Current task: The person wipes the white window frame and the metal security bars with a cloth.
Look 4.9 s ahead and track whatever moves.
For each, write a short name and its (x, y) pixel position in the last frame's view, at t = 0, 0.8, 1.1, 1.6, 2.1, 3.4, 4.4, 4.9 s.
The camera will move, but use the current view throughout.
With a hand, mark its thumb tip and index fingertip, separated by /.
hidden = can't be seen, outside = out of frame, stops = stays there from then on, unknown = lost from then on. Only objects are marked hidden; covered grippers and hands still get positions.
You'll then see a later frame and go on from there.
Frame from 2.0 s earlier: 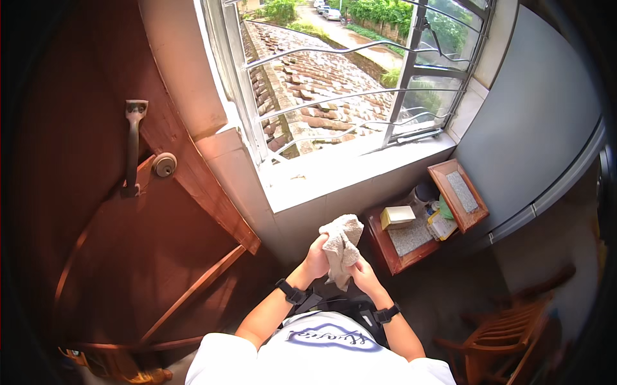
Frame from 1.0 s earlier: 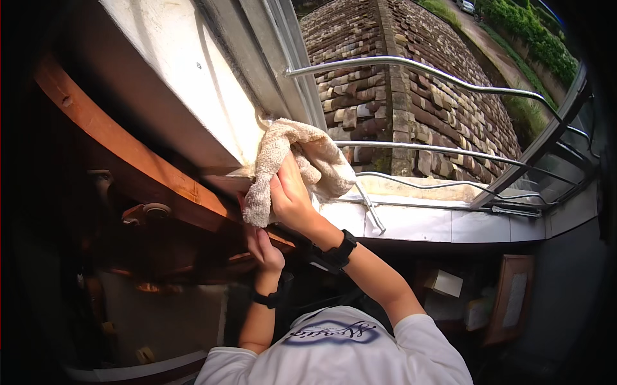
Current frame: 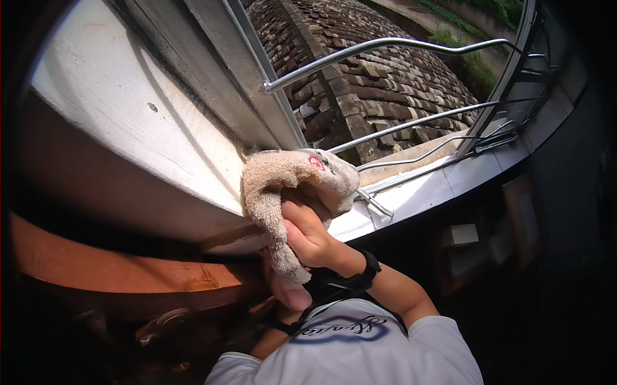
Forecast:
beige cleaning cloth: (294, 183) (293, 194) (326, 223) (306, 206) (327, 220) (302, 196) (321, 215) (337, 214)
left hand: (292, 283)/(279, 250) (274, 267)/(275, 257) (284, 275)/(273, 265) (280, 276)/(275, 263) (284, 276)/(278, 262) (279, 268)/(271, 250) (285, 260)/(285, 251) (285, 257)/(286, 248)
right hand: (280, 226)/(265, 213) (279, 242)/(264, 224) (316, 234)/(309, 220) (294, 231)/(280, 214) (316, 236)/(308, 228) (287, 223)/(272, 195) (302, 248)/(296, 229) (322, 249)/(327, 231)

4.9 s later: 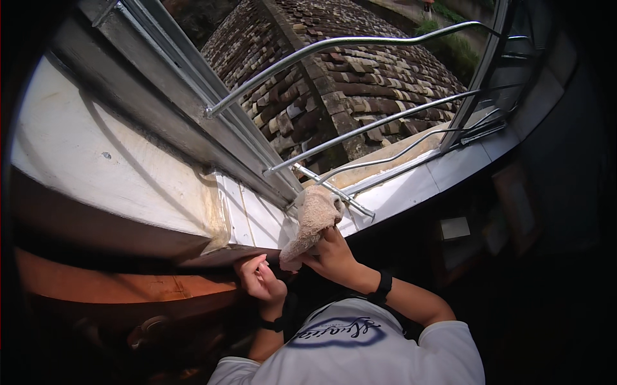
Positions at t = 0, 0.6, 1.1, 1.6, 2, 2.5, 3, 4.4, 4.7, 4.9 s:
beige cleaning cloth: (311, 219) (353, 139) (474, 96) (437, 107) (338, 148) (452, 103) (456, 101) (466, 100) (463, 99) (469, 101)
left hand: (260, 265)/(261, 256) (306, 234)/(310, 226) (293, 165)/(285, 150) (262, 201)/(265, 184) (281, 204)/(282, 187) (278, 203)/(280, 188) (287, 229)/(295, 215) (424, 246)/(429, 240) (439, 235)/(440, 236) (454, 243)/(454, 243)
right hand: (298, 255)/(302, 237) (313, 157)/(309, 151) (449, 106)/(451, 90) (385, 127)/(390, 110) (286, 165)/(288, 161) (423, 112)/(427, 101) (413, 115)/(420, 98) (436, 105)/(443, 86) (435, 112)/(440, 91) (445, 115)/(449, 92)

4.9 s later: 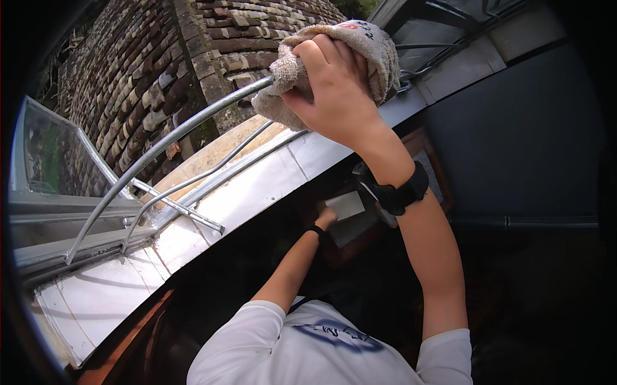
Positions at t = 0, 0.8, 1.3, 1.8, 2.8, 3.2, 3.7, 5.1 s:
beige cleaning cloth: (333, 65) (334, 63) (120, 203) (244, 103) (116, 202) (290, 84) (209, 126) (274, 131)
small cream cardboard box: (344, 206) (358, 263) stops
left hand: (340, 215)/(342, 214) (225, 248)/(230, 238) (111, 369)/(97, 376) (97, 356)/(84, 353) (102, 359)/(88, 345) (100, 358)/(88, 352) stops
right hand: (287, 94)/(293, 54) (269, 82)/(278, 52) (91, 237)/(84, 226) (196, 125)/(184, 114) (96, 238)/(77, 225) (264, 92)/(246, 69) (177, 154)/(155, 133) (243, 153)/(234, 135)

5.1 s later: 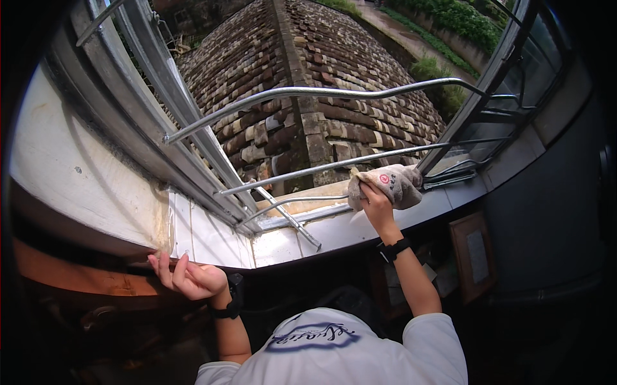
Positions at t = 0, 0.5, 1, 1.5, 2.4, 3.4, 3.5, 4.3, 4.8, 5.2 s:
beige cleaning cloth: (388, 187) (297, 204) (349, 195) (397, 182) (296, 203) (401, 187) (395, 185) (307, 205) (405, 182) (357, 196)
left hand: (183, 267)/(180, 254) (186, 265)/(182, 253) (183, 265)/(180, 252) (185, 263)/(176, 253) (196, 263)/(181, 254) (190, 262)/(180, 252) stops
right hand: (363, 196)/(361, 181) (265, 218)/(258, 210) (321, 204)/(319, 193) (381, 187)/(379, 172) (265, 222)/(259, 210) (385, 186)/(387, 170) (379, 188)/(379, 172) (299, 212)/(288, 195) (402, 184)/(402, 166) (338, 211)/(336, 191)

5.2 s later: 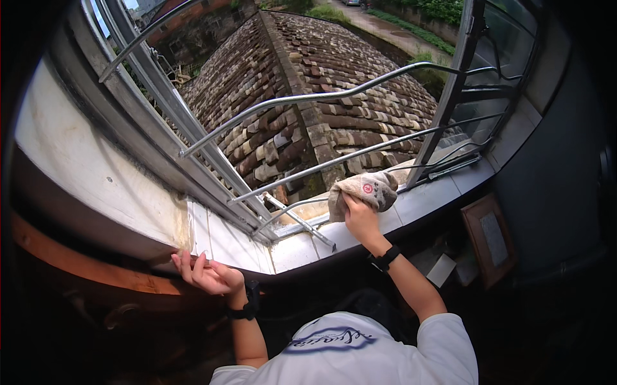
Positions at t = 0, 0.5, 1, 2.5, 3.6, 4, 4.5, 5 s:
beige cleaning cloth: (363, 193) (292, 223) (370, 205) (367, 175) (391, 203) (453, 81) (352, 111) (247, 144)
left hand: (209, 264)/(202, 254) (208, 260)/(202, 251) (211, 258)/(201, 248) (214, 257)/(207, 248) (215, 259)/(213, 249) stops
right hand: (348, 210)/(344, 191) (282, 242)/(269, 229) (360, 209)/(358, 188) (373, 193)/(361, 179) (411, 199)/(407, 183) (440, 67)/(457, 34) (313, 119)/(333, 82) (225, 157)/(214, 116)

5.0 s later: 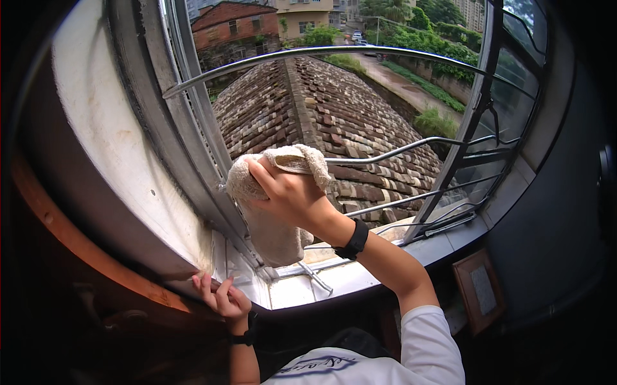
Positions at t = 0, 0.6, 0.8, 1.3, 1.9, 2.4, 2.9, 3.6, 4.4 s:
beige cleaning cloth: (276, 191) (421, 164) (425, 164) (343, 178) (311, 192) (439, 163) (338, 176) (373, 182) (374, 178)
right hand: (252, 198)/(252, 161) (414, 156)/(423, 134) (428, 149)/(441, 132) (312, 180)/(329, 154) (306, 181)/(300, 153) (439, 144)/(447, 130) (318, 173)/(312, 149) (381, 166)/(373, 150) (351, 181)/(350, 152)

